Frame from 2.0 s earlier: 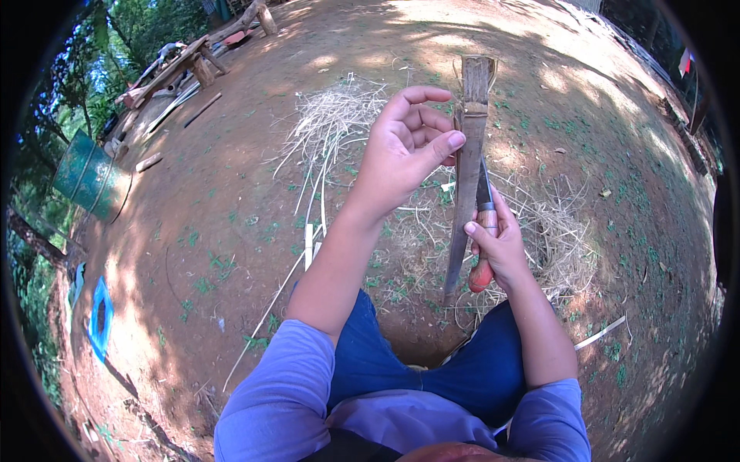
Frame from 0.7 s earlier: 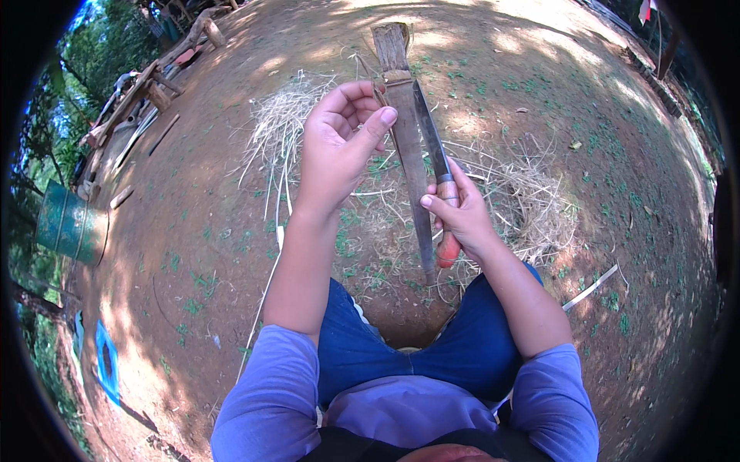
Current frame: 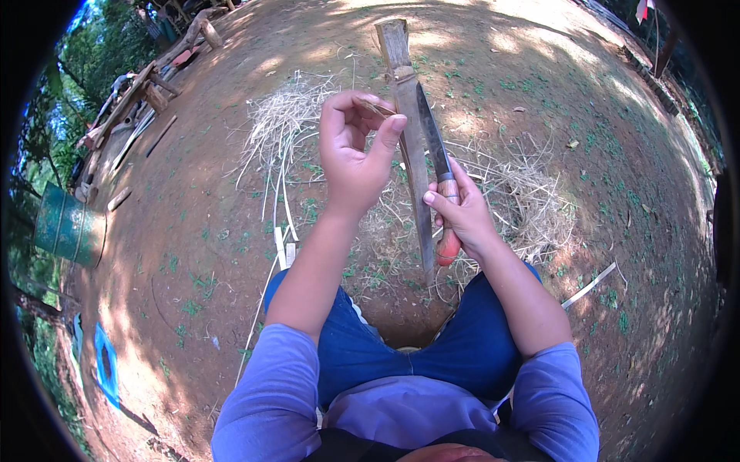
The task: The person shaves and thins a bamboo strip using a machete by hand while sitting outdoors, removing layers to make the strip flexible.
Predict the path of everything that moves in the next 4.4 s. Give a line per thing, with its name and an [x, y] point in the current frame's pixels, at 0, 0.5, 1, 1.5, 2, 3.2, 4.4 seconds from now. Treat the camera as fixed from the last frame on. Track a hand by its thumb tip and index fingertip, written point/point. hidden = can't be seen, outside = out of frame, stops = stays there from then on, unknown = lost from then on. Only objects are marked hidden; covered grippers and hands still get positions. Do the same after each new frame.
flat bamboo strip: [413, 154] [403, 153] [370, 154] [321, 115] [334, 116] [317, 118] [345, 95]
machete with red-orange handle: [443, 176] [436, 179] [443, 176] [452, 173] [372, 154] [362, 162] [391, 135]
left hand: [389, 116]/[369, 93] [341, 92]/[351, 71] [351, 104]/[334, 67] [303, 82]/[291, 66] [319, 85]/[295, 70] unknown
right hand: [424, 197]/[445, 160] [420, 202]/[436, 164] [425, 194]/[444, 161] [447, 191]/[457, 155] [369, 202]/[377, 106] [374, 220]/[365, 131] [400, 158]/[385, 112]

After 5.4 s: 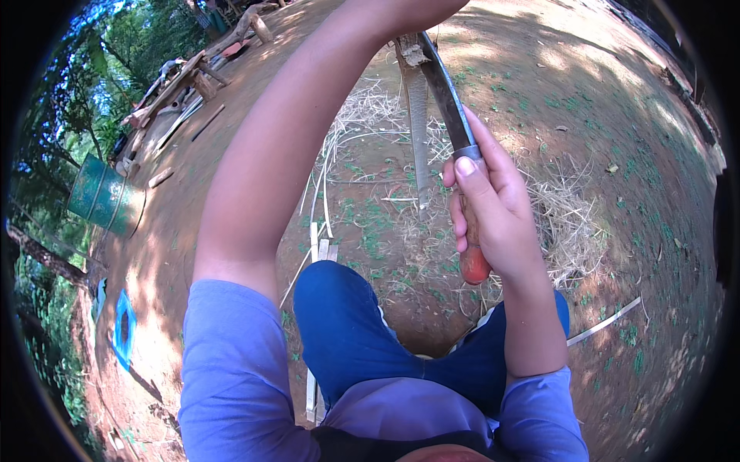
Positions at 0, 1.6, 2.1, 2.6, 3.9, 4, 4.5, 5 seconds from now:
flat bamboo strip: [416, 110] hidden [411, 117] [419, 125] [392, 128] [399, 132] [392, 146] [360, 149]
machete with red-orange handle: [464, 144] [466, 149] [457, 151] [488, 112] [456, 82] [446, 136] [442, 146] [422, 217]
right hand: [463, 162]/[463, 116] [462, 170]/[463, 126] [450, 173]/[450, 131] [497, 130]/[498, 130] [462, 107]/[478, 114] [453, 148]/[467, 151] [448, 164]/[464, 165] [424, 233]/[436, 231]

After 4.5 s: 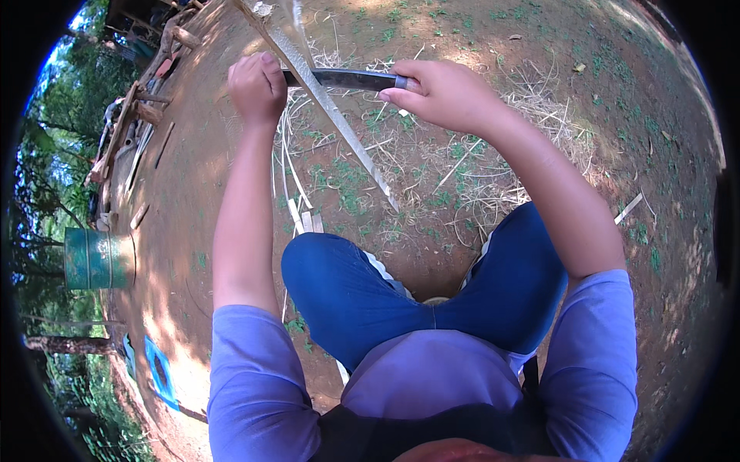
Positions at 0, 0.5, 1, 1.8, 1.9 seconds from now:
flat bamboo strip: [323, 99] [295, 114] [294, 122] [260, 147] [260, 146]
machete with red-orange handle: [376, 81] [383, 161] [376, 181] [361, 202] [360, 202]
left hand: [274, 56]/[276, 75] [254, 127]/[239, 88] [270, 91]/[270, 82] [232, 134]/[261, 127] [232, 135]/[262, 127]
right hand: [385, 97]/[405, 92] [389, 176]/[402, 170] [375, 199]/[382, 191] [362, 214]/[366, 234] [361, 214]/[365, 235]

